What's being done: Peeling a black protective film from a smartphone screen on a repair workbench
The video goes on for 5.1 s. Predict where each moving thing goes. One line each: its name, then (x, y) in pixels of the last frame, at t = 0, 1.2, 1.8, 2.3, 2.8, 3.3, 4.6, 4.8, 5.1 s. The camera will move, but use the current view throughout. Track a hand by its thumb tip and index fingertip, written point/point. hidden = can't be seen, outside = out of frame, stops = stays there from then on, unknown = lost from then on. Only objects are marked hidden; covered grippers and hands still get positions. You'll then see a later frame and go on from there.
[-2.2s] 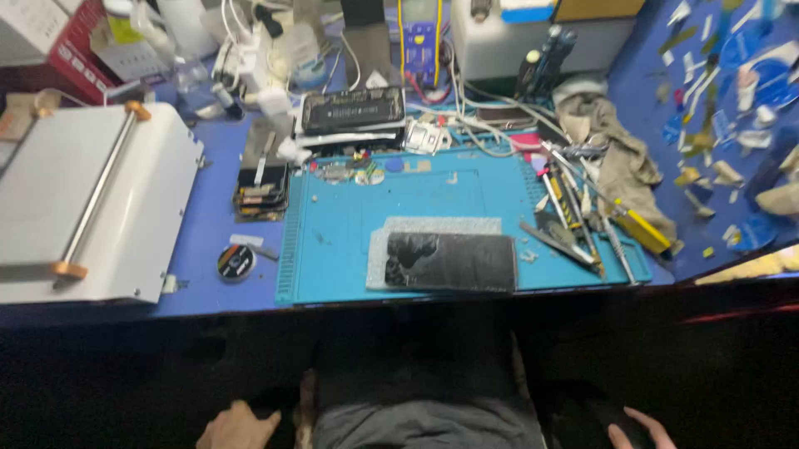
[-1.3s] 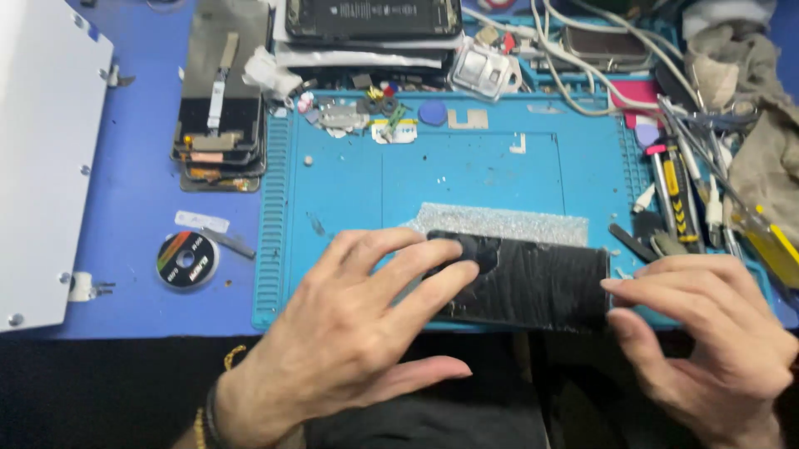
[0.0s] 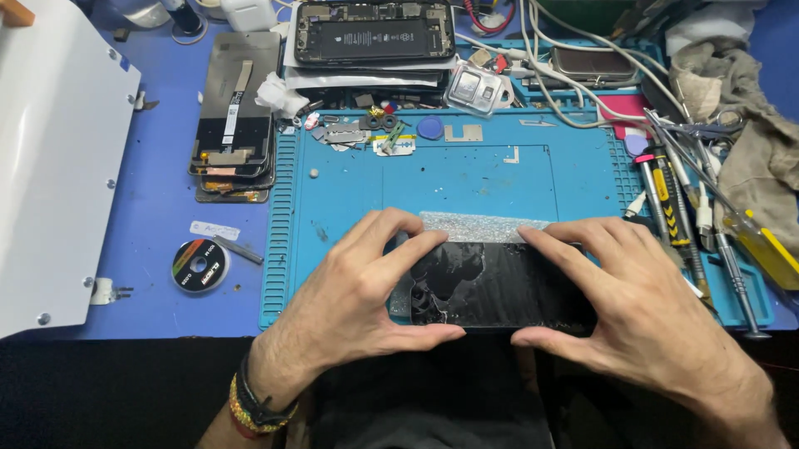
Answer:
black smartphone screen with film: (502, 286) (484, 283) (504, 242) (457, 219) (467, 236) (465, 246) (457, 247) stops
left hand: (465, 332)/(443, 237) (428, 331)/(403, 205) (432, 282)/(382, 146) (415, 159)/(465, 138) (419, 148)/(465, 129) (414, 146)/(473, 135) (342, 128)/(470, 127) (338, 128)/(464, 126) (346, 128)/(474, 131)
right hand: (519, 343)/(525, 231) (481, 327)/(485, 220) (502, 241)/(504, 230) (471, 209)/(451, 200) (472, 201)/(439, 198) (472, 209)/(447, 222) (492, 193)/(483, 179) (475, 212)/(447, 220) (486, 194)/(481, 200)

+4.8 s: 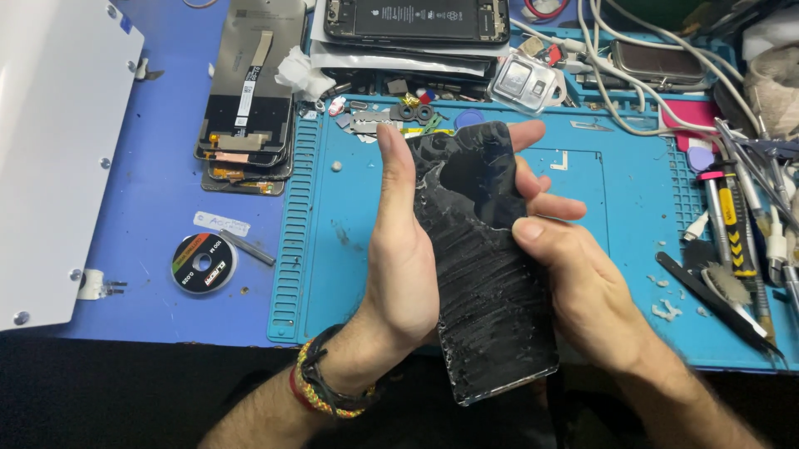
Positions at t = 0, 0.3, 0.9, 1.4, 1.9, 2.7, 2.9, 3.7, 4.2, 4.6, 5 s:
black smartphone screen with film: (482, 259) (483, 257) (477, 256) (482, 261) (463, 250) (468, 263) (470, 264) (480, 247) stops
left hand: (387, 124)/(536, 130) (396, 124)/(549, 138) (388, 118)/(557, 144) (399, 112)/(559, 152) (368, 109)/(542, 127) (375, 120)/(528, 142) (386, 122)/(531, 145) (446, 137)/(558, 206) (440, 134)/(543, 206) (449, 142)/(544, 201) (443, 140)/(533, 199)
right hand: (522, 226)/(485, 231) (543, 210)/(534, 214) (522, 216)/(496, 183) (522, 229)/(509, 191) (595, 216)/(482, 248) (552, 250)/(520, 224) (540, 256)/(528, 232) (522, 258)/(551, 238) (558, 230)/(565, 247) (534, 249)/(548, 250) (536, 240)/(546, 237)

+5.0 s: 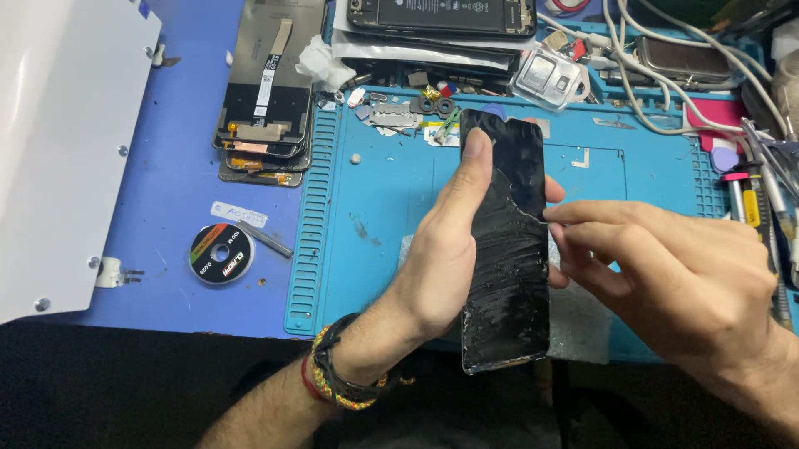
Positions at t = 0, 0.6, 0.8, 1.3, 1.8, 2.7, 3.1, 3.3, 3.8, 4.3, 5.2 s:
black smartphone screen with film: (504, 239) (508, 242) (505, 242) (510, 240) (510, 243) (513, 239) (508, 241) (510, 243) (520, 246) (514, 246) (512, 245)
left hand: (473, 135)/(560, 197) (471, 132)/(569, 198) (472, 130)/(557, 201) (459, 132)/(564, 191) (457, 134)/(565, 189) (462, 139)/(568, 169) (446, 139)/(539, 130) (456, 143)/(563, 160) (470, 161)/(567, 197) (452, 149)/(547, 148) (454, 153)/(558, 190)
right hand: (563, 238)/(572, 235) (607, 216)/(594, 222) (621, 228)/(565, 244) (562, 225)/(555, 214) (581, 218)/(581, 229) (547, 221)/(593, 234) (562, 224)/(601, 158) (565, 223)/(537, 206) (535, 225)/(554, 228) (586, 199)/(606, 210) (546, 228)/(560, 234)

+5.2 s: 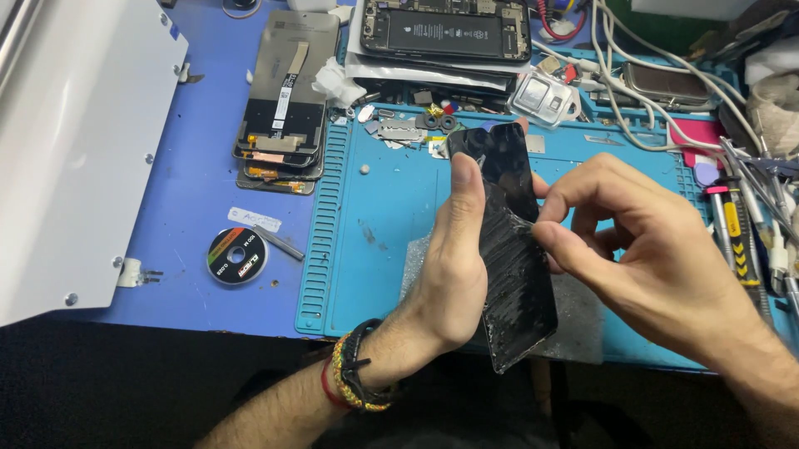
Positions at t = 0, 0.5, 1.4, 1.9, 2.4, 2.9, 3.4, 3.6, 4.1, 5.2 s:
black smartphone screen with film: (508, 244) (512, 249) (503, 248) (491, 245) (498, 250) (499, 247) (499, 246) (498, 247) (503, 249) (506, 253)
left hand: (456, 161)/(549, 196) (452, 157)/(537, 170) (432, 156)/(536, 153) (371, 164)/(520, 154) (385, 177)/(524, 157) (415, 249)/(527, 159) (388, 192)/(518, 155) (399, 205)/(522, 154) (413, 216)/(528, 157) (414, 209)/(529, 161)
right hand: (540, 232)/(553, 238) (591, 209)/(594, 225) (514, 245)/(526, 234) (527, 236)/(542, 246) (535, 230)/(560, 242) (510, 252)/(529, 233) (521, 238)/(528, 233) (520, 243)/(517, 234) (515, 247)/(549, 260) (510, 239)/(541, 231)

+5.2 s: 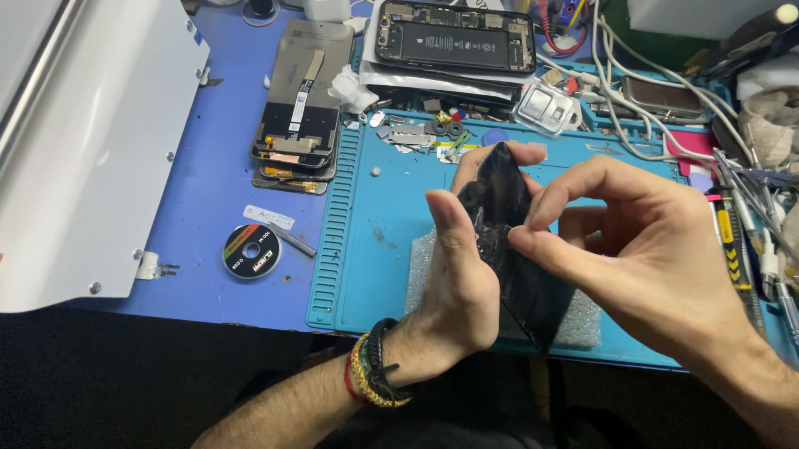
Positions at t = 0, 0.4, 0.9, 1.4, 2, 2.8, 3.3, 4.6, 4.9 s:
left hand: (431, 201)/(535, 163) (403, 176)/(520, 157) (436, 215)/(538, 157) (441, 227)/(536, 160) (425, 208)/(527, 155) (411, 177)/(529, 154) (442, 195)/(532, 158) (442, 210)/(540, 163) (440, 226)/(534, 156)
right hand: (515, 237)/(545, 229) (531, 235)/(548, 227) (514, 264)/(513, 222) (503, 249)/(511, 246) (509, 258)/(518, 234) (565, 214)/(567, 225) (543, 227)/(518, 208) (551, 226)/(560, 202) (500, 253)/(513, 251)

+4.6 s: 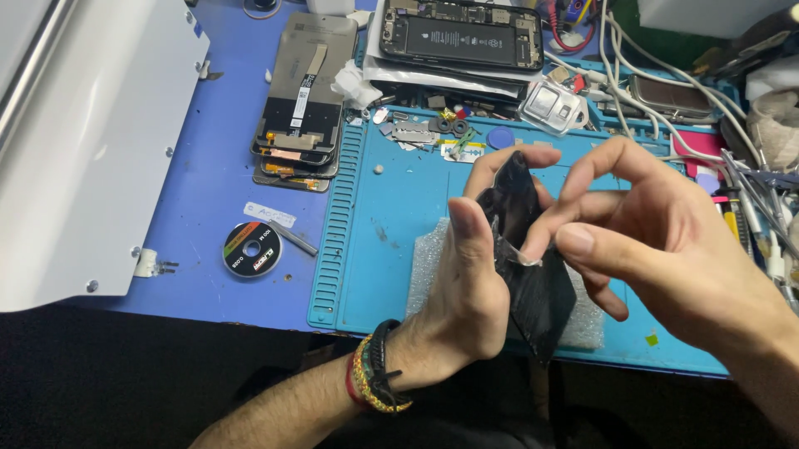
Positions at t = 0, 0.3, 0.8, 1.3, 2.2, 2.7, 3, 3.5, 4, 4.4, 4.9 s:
left hand: (453, 212)/(551, 164) (453, 230)/(545, 157) (444, 218)/(535, 154) (465, 234)/(546, 159) (423, 177)/(524, 150) (414, 177)/(518, 149) (426, 186)/(527, 154) (447, 216)/(538, 156) (445, 207)/(543, 155) (443, 197)/(543, 154) (448, 210)/(542, 162)
right hand: (562, 229)/(571, 204) (507, 255)/(520, 253) (539, 239)/(541, 248) (542, 247)/(519, 215) (502, 228)/(524, 242) (534, 219)/(550, 211) (534, 251)/(557, 200) (511, 284)/(518, 243) (526, 261)/(534, 269) (539, 249)/(548, 254) (507, 258)/(515, 264)

